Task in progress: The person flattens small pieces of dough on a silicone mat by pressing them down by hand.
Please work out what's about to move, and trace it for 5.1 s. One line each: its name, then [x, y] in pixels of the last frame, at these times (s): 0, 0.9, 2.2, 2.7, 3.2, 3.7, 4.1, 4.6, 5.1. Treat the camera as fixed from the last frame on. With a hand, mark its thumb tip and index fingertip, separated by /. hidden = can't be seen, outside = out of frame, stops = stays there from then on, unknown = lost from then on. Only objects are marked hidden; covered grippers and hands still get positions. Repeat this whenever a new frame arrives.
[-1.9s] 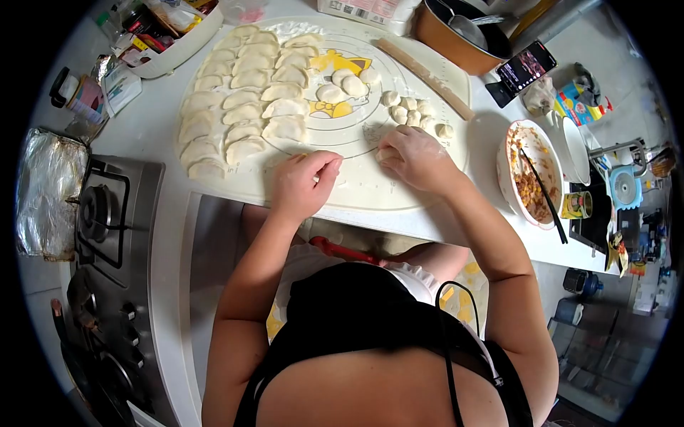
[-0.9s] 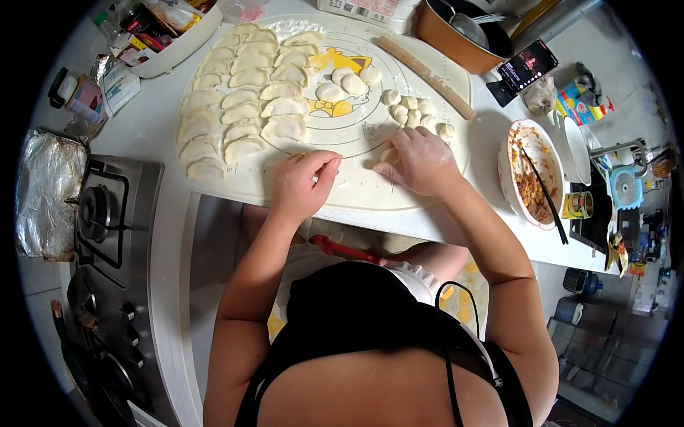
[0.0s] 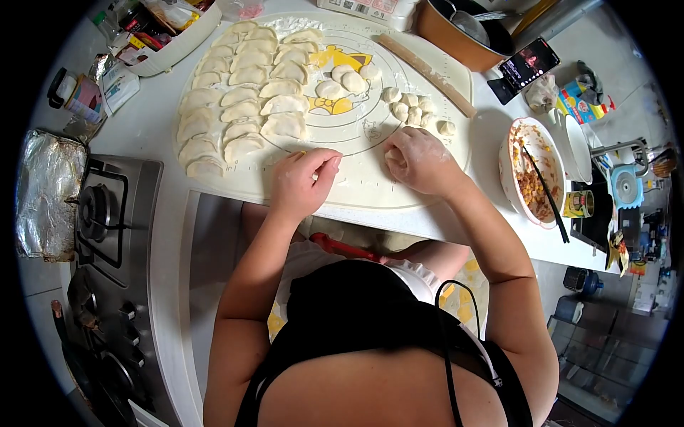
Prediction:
small dough piece: [393, 156] hidden [402, 143] [370, 72] stops
small dough piece: [391, 95] [391, 95] [391, 95] [391, 93] [357, 114] [382, 152] [388, 154] [391, 156] [394, 157]
right hand: [390, 160]/[391, 142] [350, 179]/[342, 127] [401, 141]/[397, 132] [387, 75]/[393, 68] [360, 118]/[353, 106] [375, 160]/[380, 136] [389, 158]/[388, 135] [385, 164]/[391, 149] [387, 163]/[395, 148]

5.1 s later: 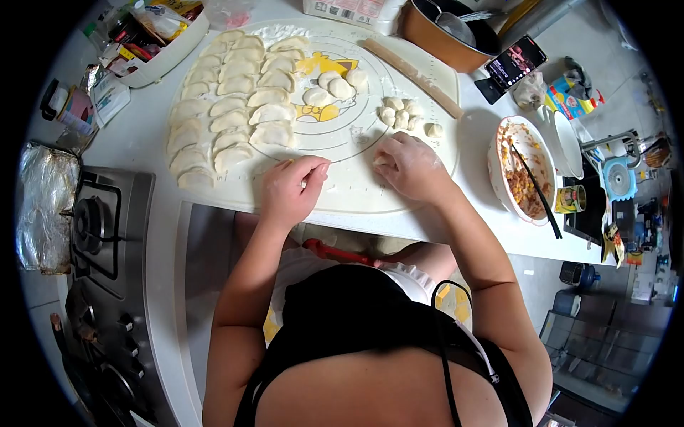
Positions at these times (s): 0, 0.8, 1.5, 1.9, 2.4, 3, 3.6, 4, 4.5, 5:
small dough piece: [382, 161] [380, 160] hidden hidden hidden [337, 163] [376, 77] [383, 79] stops
small dough piece: [394, 104] [394, 104] [394, 104] [394, 104] [394, 104] [394, 104] [395, 103] [396, 102] [348, 105] [364, 151]
left hand: [324, 162]/[325, 163] [325, 163]/[325, 163] [325, 165]/[326, 164] [325, 162]/[326, 161] [323, 164]/[325, 162] [331, 168]/[321, 155] [320, 156]/[315, 149] [323, 159]/[323, 154] stops
right hand: [375, 168]/[383, 152] [377, 170]/[373, 149] [335, 182]/[326, 135] [344, 158]/[334, 129] [328, 134]/[329, 107] [328, 103]/[299, 114] [372, 77]/[374, 67] [393, 99]/[394, 97] [352, 110]/[346, 104] [362, 161]/[365, 136]

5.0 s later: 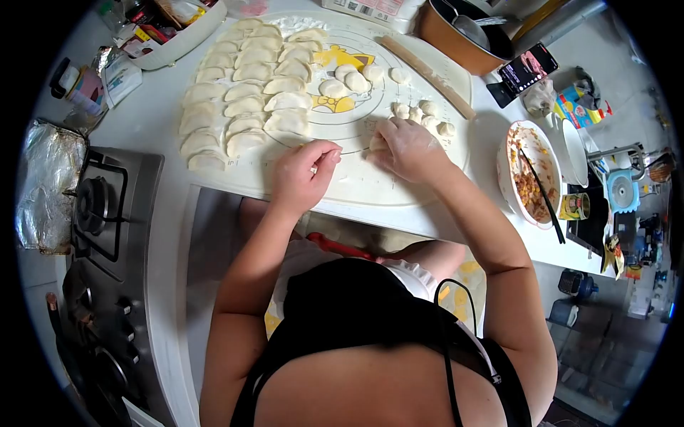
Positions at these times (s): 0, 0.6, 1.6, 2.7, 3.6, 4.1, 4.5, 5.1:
small dough piece: [378, 144] [383, 149] hidden [349, 154] hidden hidden [379, 138] [357, 56]
right hand: [375, 154]/[380, 129] [381, 159]/[381, 137] [342, 163]/[335, 115] [347, 95]/[319, 103] [337, 155]/[332, 108] [329, 163]/[322, 111] [371, 128]/[362, 113] [372, 57]/[369, 46]

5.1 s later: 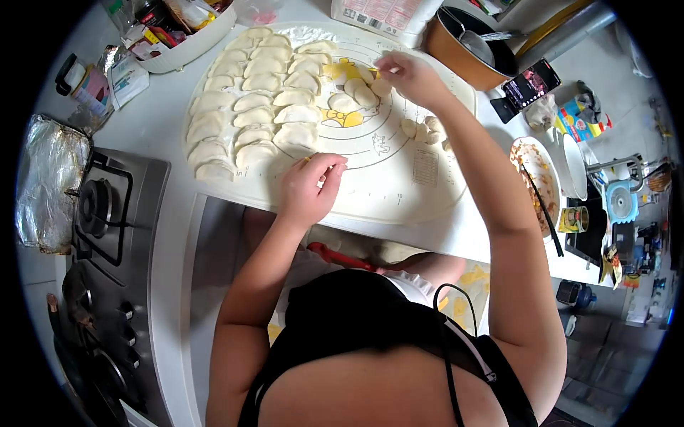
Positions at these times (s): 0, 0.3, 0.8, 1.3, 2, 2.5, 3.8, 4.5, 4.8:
small dough piece: [369, 73] [353, 75] stops
small dough piece: [409, 128] [407, 126] [378, 140] [380, 148] [392, 143] [355, 171] [373, 156] [381, 155] [380, 157]
left hand: [341, 162]/[343, 158] [345, 164]/[348, 160] [342, 163]/[345, 160] [346, 167]/[346, 160] [353, 172]/[355, 166] [333, 166]/[344, 153] [339, 165]/[345, 162] stops
right hand: [381, 73]/[379, 61] [408, 129]/[407, 122] [388, 142]/[381, 135] [393, 152]/[392, 140] [394, 143]/[391, 136] [360, 184]/[347, 156] [367, 163]/[369, 142] [373, 165]/[374, 145] [379, 167]/[369, 146]

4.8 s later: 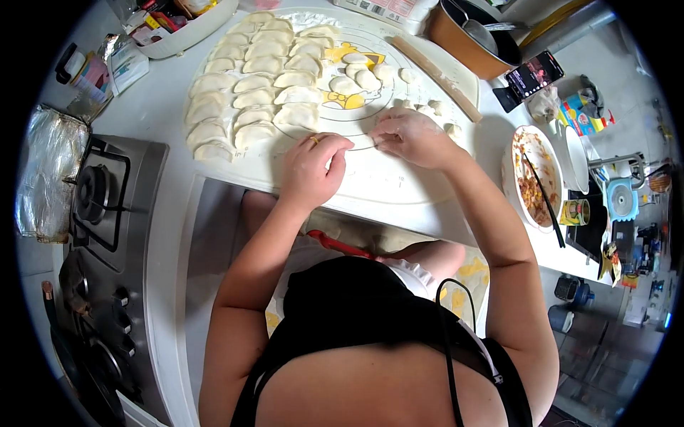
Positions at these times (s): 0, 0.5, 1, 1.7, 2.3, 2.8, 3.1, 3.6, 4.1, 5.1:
small dough piece: [382, 139] [383, 135] [375, 141] [361, 151] [375, 128] [375, 126] [375, 125] [355, 71] stops
left hand: [341, 147]/[347, 142] [339, 146]/[346, 144] [335, 148]/[342, 144] [354, 152]/[347, 132] [344, 141]/[337, 126] [341, 140]/[337, 126] [334, 139]/[333, 127] [339, 140]/[339, 131] [340, 139]/[340, 134] [341, 140]/[340, 138]
right hand: [380, 149]/[371, 128] [377, 145]/[373, 122] [340, 150]/[329, 106] [372, 88]/[326, 93] [374, 124]/[371, 108] [330, 143]/[322, 100] [367, 102]/[359, 92] [351, 65]/[352, 62] [414, 115]/[403, 101] [397, 106]/[399, 99]

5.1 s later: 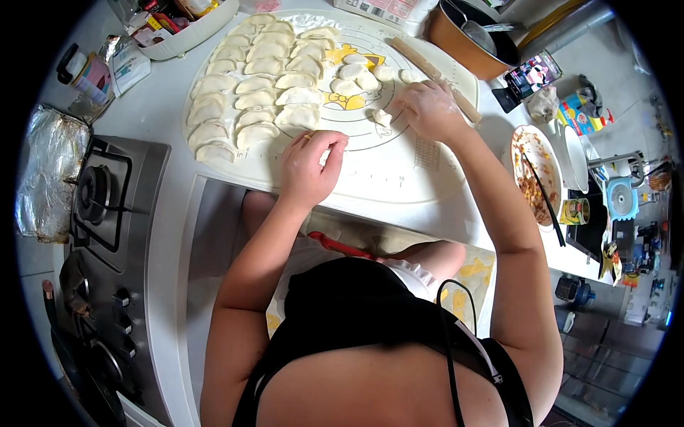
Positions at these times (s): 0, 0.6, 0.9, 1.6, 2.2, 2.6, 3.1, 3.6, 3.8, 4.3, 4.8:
small dough piece: [382, 117] [381, 119] [356, 142] [371, 145] [377, 144] [386, 144] [390, 145] [394, 147] [394, 147] [383, 72] [368, 70]
right hand: [397, 106]/[399, 99] [375, 102]/[374, 94] [369, 155]/[359, 141] [368, 151]/[368, 131] [372, 144]/[372, 130] [388, 149]/[384, 134] [345, 165]/[338, 123] [388, 103]/[373, 89] [392, 137]/[382, 117] [379, 66]/[383, 60] [419, 113]/[409, 96]

